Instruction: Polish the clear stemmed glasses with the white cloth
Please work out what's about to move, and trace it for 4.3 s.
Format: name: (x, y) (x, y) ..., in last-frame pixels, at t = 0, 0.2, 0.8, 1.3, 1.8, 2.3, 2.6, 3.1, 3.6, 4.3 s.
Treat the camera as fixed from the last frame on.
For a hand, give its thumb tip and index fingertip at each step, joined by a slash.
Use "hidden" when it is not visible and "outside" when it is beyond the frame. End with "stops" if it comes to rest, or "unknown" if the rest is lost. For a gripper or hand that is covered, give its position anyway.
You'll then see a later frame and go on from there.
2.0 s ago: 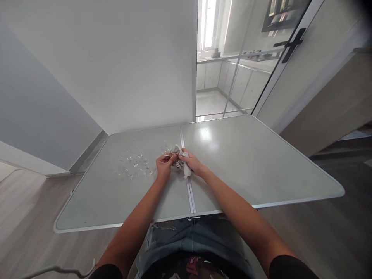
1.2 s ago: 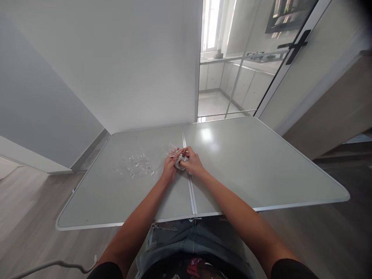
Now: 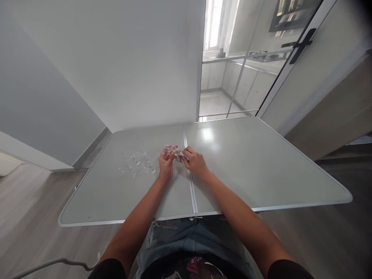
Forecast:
white cloth: (181, 157) (198, 171) (191, 171) (199, 164) (187, 165) (199, 155) (203, 154) (203, 157) (205, 157) (206, 161)
clear stemmed glass: (171, 152) (175, 152) (174, 153) (171, 154) (177, 155) (198, 143) (205, 141) stops
left hand: (174, 153)/(172, 147) (173, 154)/(176, 148) (172, 154)/(175, 147) (166, 152)/(170, 145) (182, 160)/(176, 147) (187, 160)/(180, 147) (192, 163)/(187, 168) (195, 168)/(192, 172) stops
right hand: (182, 157)/(182, 158) (183, 160)/(183, 165) (180, 160)/(182, 164) (191, 150)/(196, 156) (182, 161)/(180, 157) (197, 148)/(196, 150) (203, 147)/(203, 148) (203, 148)/(202, 149) (204, 151)/(204, 145) (203, 155)/(203, 157)

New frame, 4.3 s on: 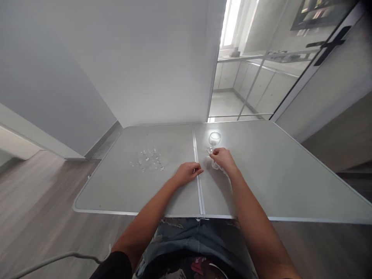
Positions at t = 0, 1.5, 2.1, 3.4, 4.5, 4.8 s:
white cloth: (214, 163) (197, 156) (195, 160) (195, 162) (199, 162) (205, 161)
clear stemmed glass: (159, 161) (182, 158) (178, 156) (190, 160) stops
left hand: (203, 171)/(199, 174) (192, 157)/(191, 155) (188, 159)/(190, 153) (182, 160)/(186, 159) (195, 162)/(191, 150) (195, 165)/(192, 156)
right hand: (212, 157)/(212, 159) (200, 159)/(198, 144) (200, 155)/(198, 151) (195, 154)/(192, 154) (195, 157)/(204, 156) (200, 153)/(207, 153)

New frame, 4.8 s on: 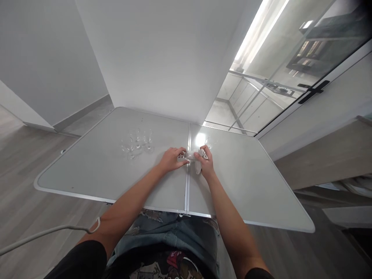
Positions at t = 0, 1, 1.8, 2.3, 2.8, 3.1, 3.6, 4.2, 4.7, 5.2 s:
white cloth: (199, 160) (198, 159) (196, 157) (195, 156) (197, 157) (195, 156) (194, 158) (198, 161) (204, 161) (191, 156)
left hand: (188, 162)/(186, 153) (188, 162)/(187, 152) (186, 161)/(186, 152) (185, 161)/(185, 151) (185, 159)/(184, 150) (188, 162)/(186, 152) (188, 164)/(186, 154) (189, 163)/(187, 153) (187, 159)/(189, 158) (186, 154)/(182, 154)

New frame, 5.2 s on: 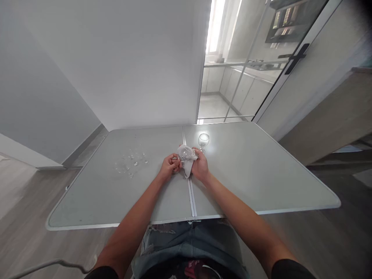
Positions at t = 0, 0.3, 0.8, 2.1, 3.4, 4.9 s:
white cloth: (187, 160) (192, 160) (186, 161) (187, 154) (193, 163) (204, 172)
clear stemmed glass: (183, 159) (187, 163) (182, 162) (180, 158) (187, 159) (190, 167)
left hand: (181, 159)/(178, 159) (184, 166)/(175, 166) (185, 166)/(175, 166) (179, 156)/(173, 164) (186, 165)/(172, 170) (188, 170)/(174, 174)
right hand: (194, 149)/(191, 151) (200, 148)/(191, 146) (189, 162)/(185, 155) (182, 158)/(180, 155) (193, 147)/(187, 154) (190, 155)/(194, 162)

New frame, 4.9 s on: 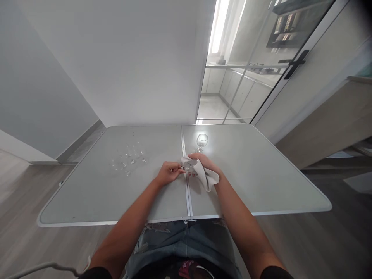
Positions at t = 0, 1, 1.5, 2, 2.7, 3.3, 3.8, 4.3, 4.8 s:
white cloth: (201, 172) (178, 148) (187, 165) (177, 167) (180, 158) (183, 161) (181, 160) (180, 154) (174, 158)
clear stemmed glass: (188, 167) (177, 157) (183, 163) (179, 149) (168, 148) (169, 151) (158, 151) (161, 152) (166, 152)
left hand: (185, 170)/(171, 173) (177, 160)/(168, 167) (184, 169)/(171, 171) (182, 160)/(180, 158) (173, 153)/(173, 156) (179, 157)/(174, 159) (171, 153)/(163, 156) (166, 151)/(169, 152) unknown
right hand: (187, 155)/(191, 162) (178, 160)/(173, 148) (187, 150)/(185, 159) (183, 151)/(178, 149) (184, 151)/(179, 152) (187, 155)/(189, 149) (183, 155)/(186, 142) (185, 152)/(187, 154) (174, 161)/(177, 162)

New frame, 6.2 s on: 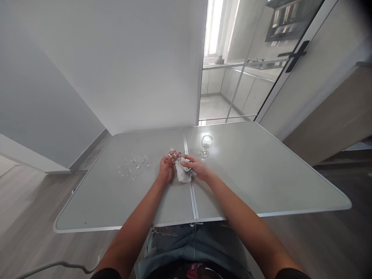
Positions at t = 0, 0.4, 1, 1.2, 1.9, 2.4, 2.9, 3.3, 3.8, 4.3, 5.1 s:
white cloth: (184, 170) (184, 170) (184, 169) (184, 162) (183, 161) (184, 168) (184, 160) (180, 163) stops

